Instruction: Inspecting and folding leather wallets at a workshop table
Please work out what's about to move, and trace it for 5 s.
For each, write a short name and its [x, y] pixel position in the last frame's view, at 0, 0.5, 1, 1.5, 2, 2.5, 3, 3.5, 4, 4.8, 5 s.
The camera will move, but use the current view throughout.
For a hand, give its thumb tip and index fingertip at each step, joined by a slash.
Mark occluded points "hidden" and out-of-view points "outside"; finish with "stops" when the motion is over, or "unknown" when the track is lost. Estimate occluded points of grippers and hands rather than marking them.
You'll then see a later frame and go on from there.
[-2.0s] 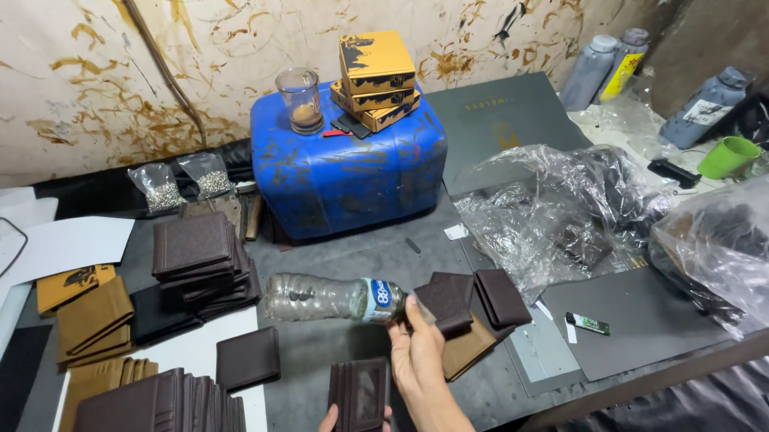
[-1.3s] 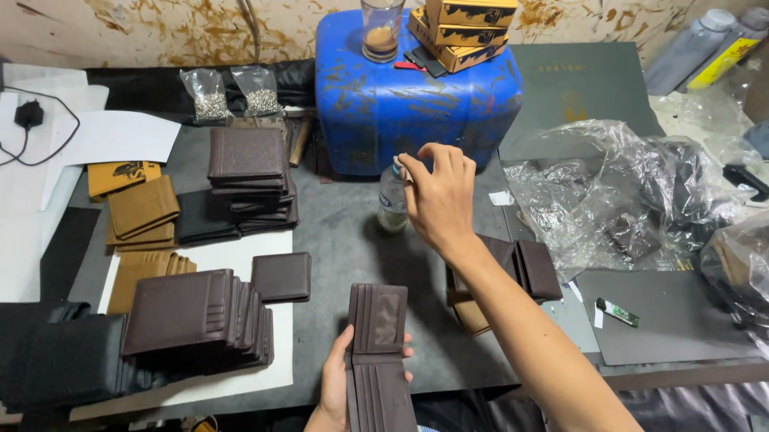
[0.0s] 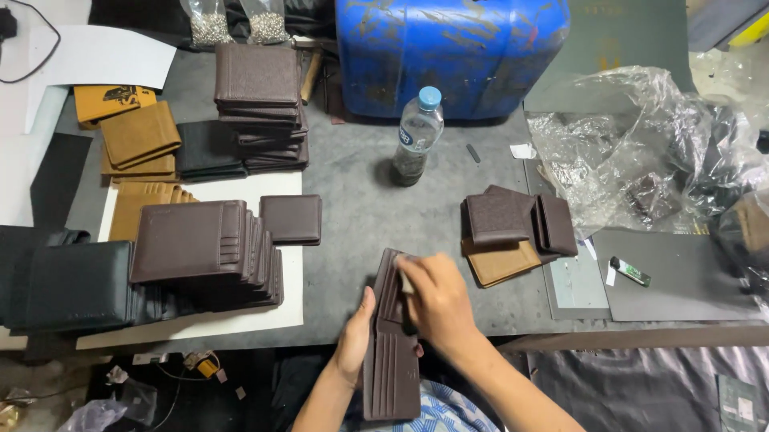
dark brown leather bifold wallet: [392, 334] [393, 329] [395, 326] [390, 327] [396, 325] [392, 326] [390, 314] [386, 309] [376, 304] [377, 301] [361, 291]
small beige wiping cloth: [405, 277] [421, 265] [422, 279] [402, 319] [400, 318] [394, 318] [405, 309] [420, 297] [399, 312] [374, 328] [381, 368]
left hand: [373, 288]/[414, 283] [367, 287]/[418, 303] [359, 285]/[418, 296] [354, 288]/[396, 285] [358, 290]/[396, 284] [347, 292]/[416, 291] [347, 290]/[400, 282] [341, 291]/[405, 286] [333, 290]/[400, 278] [332, 283]/[403, 280] [310, 277]/[377, 263]
right hand: [417, 276]/[402, 261] [437, 273]/[420, 258] [442, 292]/[424, 272] [413, 328]/[402, 317] [402, 321]/[395, 310] [402, 319]/[392, 315] [425, 309]/[407, 302] [429, 296]/[418, 290] [413, 324]/[398, 306] [386, 326]/[370, 317] [387, 365]/[373, 354]

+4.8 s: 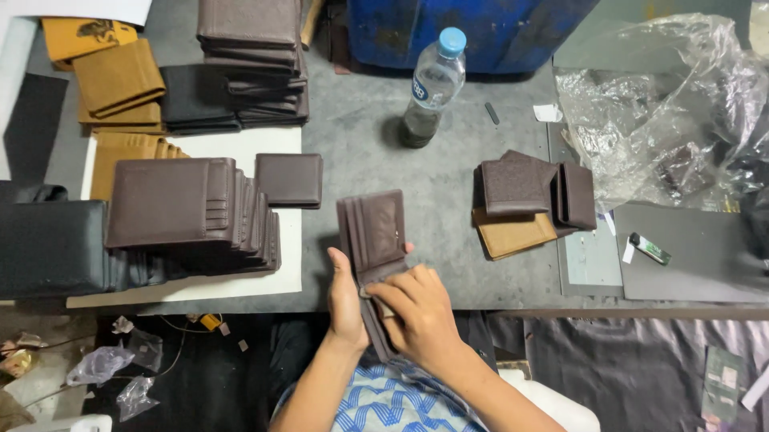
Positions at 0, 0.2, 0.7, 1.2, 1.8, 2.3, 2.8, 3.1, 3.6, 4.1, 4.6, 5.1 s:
dark brown leather bifold wallet: [379, 270] [361, 259] [372, 243] [370, 249] [384, 257] [387, 259] [378, 254] [373, 253] [367, 254] [398, 269] [395, 255] [367, 246]
small beige wiping cloth: [374, 300] [381, 340] [404, 315] [404, 313] [426, 289] [422, 299] [423, 310] [439, 301] [424, 332] [399, 287] [394, 300] [455, 307]
left hand: [331, 250]/[406, 248] [307, 242]/[379, 230] [320, 229]/[388, 210] [319, 238]/[380, 216] [336, 240]/[414, 234] [342, 239]/[408, 232] [336, 233]/[399, 226] [324, 240]/[395, 223] [316, 250]/[377, 222] [357, 248]/[427, 244] [354, 248]/[407, 235] [319, 255]/[339, 203]
right hand: [387, 298]/[370, 288] [387, 339]/[373, 326] [404, 311]/[396, 301] [406, 312]/[399, 302] [429, 288]/[422, 278] [428, 295]/[413, 283] [428, 308]/[413, 294] [433, 295]/[431, 288] [419, 328]/[416, 321] [414, 292]/[394, 274] [401, 302]/[388, 286] [454, 303]/[444, 304]

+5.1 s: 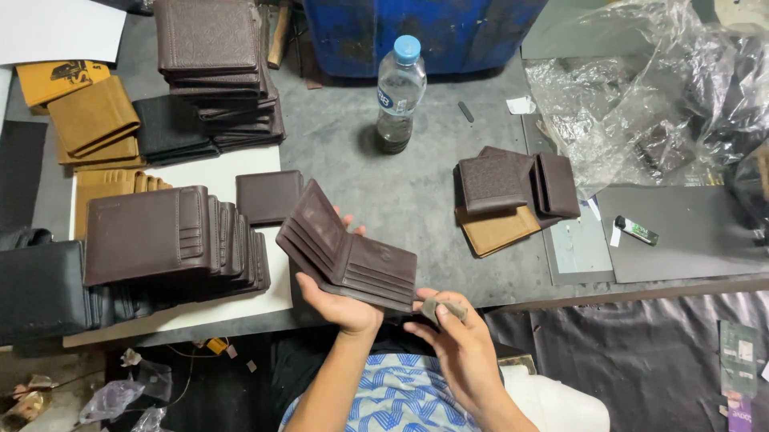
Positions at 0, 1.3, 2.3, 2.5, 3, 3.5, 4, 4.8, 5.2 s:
dark brown leather bifold wallet: [346, 259] [382, 270] stops
small beige wiping cloth: [441, 311] [399, 270] [406, 228] [405, 227] [415, 202] [393, 286] [389, 307] [394, 272] [387, 259]
left hand: [298, 273]/[315, 219] [384, 264]/[378, 237] [376, 265]/[375, 238] stops
right hand: [439, 307]/[430, 308] [408, 275]/[395, 263] [411, 225]/[406, 223] [411, 232]/[405, 230] [419, 208]/[417, 203] [399, 293]/[389, 280] [388, 306]/[381, 298] [402, 283]/[391, 272] [391, 266]/[393, 269]

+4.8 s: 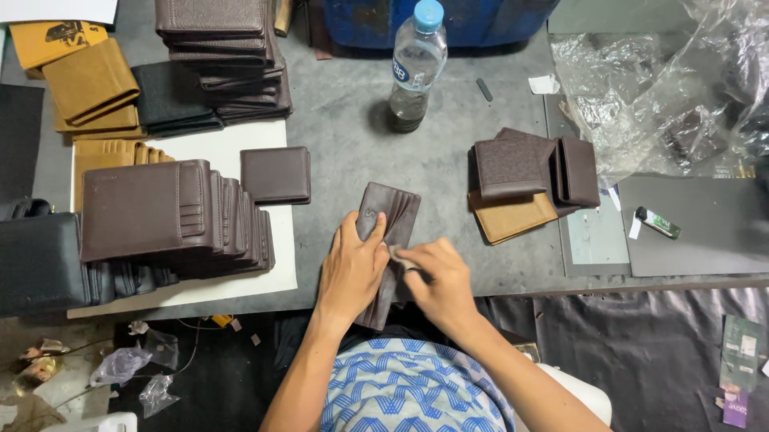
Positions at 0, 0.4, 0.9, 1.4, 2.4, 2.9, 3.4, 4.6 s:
small beige wiping cloth: [401, 256] [394, 242] [392, 237] [390, 279] [393, 303] [393, 321] [404, 283] [412, 212]
right hand: [408, 267]/[398, 255] [398, 249]/[400, 252] [394, 242]/[396, 245] [390, 277]/[393, 277] [390, 301]/[381, 294] [395, 320]/[379, 320] [410, 287]/[394, 285] [419, 214]/[414, 205]

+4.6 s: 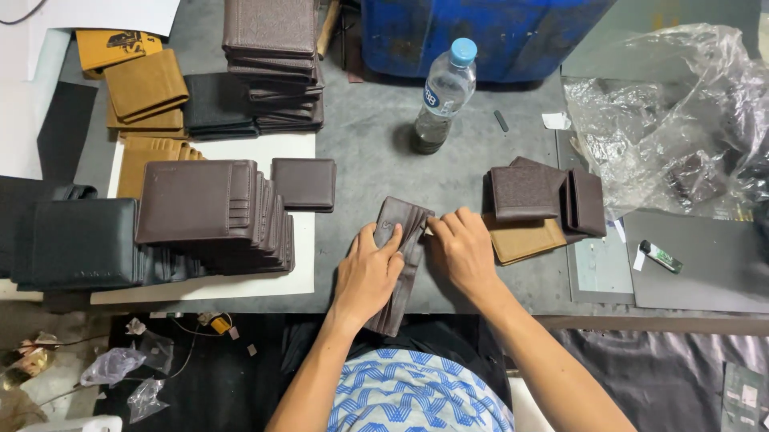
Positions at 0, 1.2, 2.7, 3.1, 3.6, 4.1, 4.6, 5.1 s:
dark brown leather bifold wallet: [396, 263] [388, 264] [412, 288] [411, 293] [415, 296] [415, 297] [412, 296] [407, 293]
small beige wiping cloth: [429, 228] [428, 284] [417, 272] [408, 285] [439, 238] [444, 247] [439, 258] [391, 271]
left hand: [397, 256]/[400, 230] [364, 243]/[371, 224] [389, 251]/[399, 243] [383, 254]/[407, 238] [400, 257]/[420, 240] [392, 254]/[409, 240] [391, 250]/[421, 238] [380, 241]/[414, 232]
right hand: [435, 231]/[431, 222] [428, 285]/[419, 286] [427, 282]/[415, 267] [413, 288]/[402, 276] [447, 245]/[436, 230] [450, 254]/[442, 239] [443, 264]/[433, 250] [402, 276]/[388, 265]

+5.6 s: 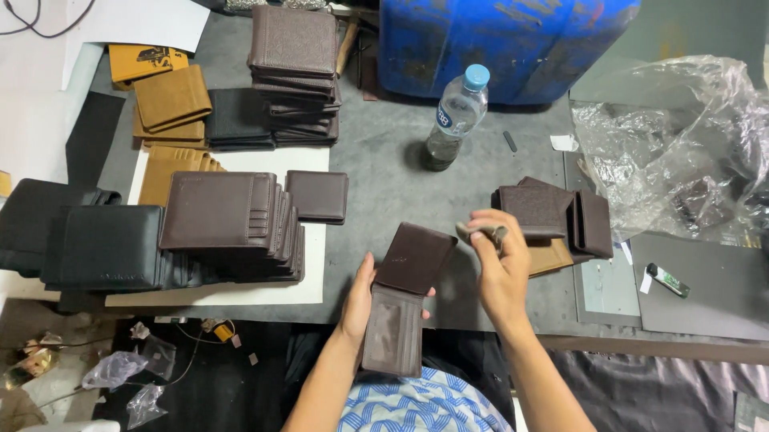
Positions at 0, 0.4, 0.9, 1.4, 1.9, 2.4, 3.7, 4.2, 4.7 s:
dark brown leather bifold wallet: [402, 298] [393, 299] [405, 304] [389, 288] [399, 290] [404, 275] [380, 211] [341, 63] [288, 31]
small beige wiping cloth: [481, 234] [421, 335] [427, 294] [414, 341] [437, 330] [449, 297] [436, 229] [401, 67] [360, 27]
left hand: [381, 254]/[410, 263] [353, 248]/[385, 239] [379, 262]/[417, 249] [359, 259]/[366, 242] [365, 262]/[380, 243] [383, 273]/[389, 265] [371, 233]/[364, 218] unknown
right hand: [477, 231]/[468, 227] [425, 331]/[410, 331] [431, 293]/[423, 274] [419, 343]/[408, 331] [444, 327]/[424, 316] [434, 294]/[424, 295] [414, 227]/[414, 226] [380, 66]/[388, 81] [333, 23]/[348, 53]

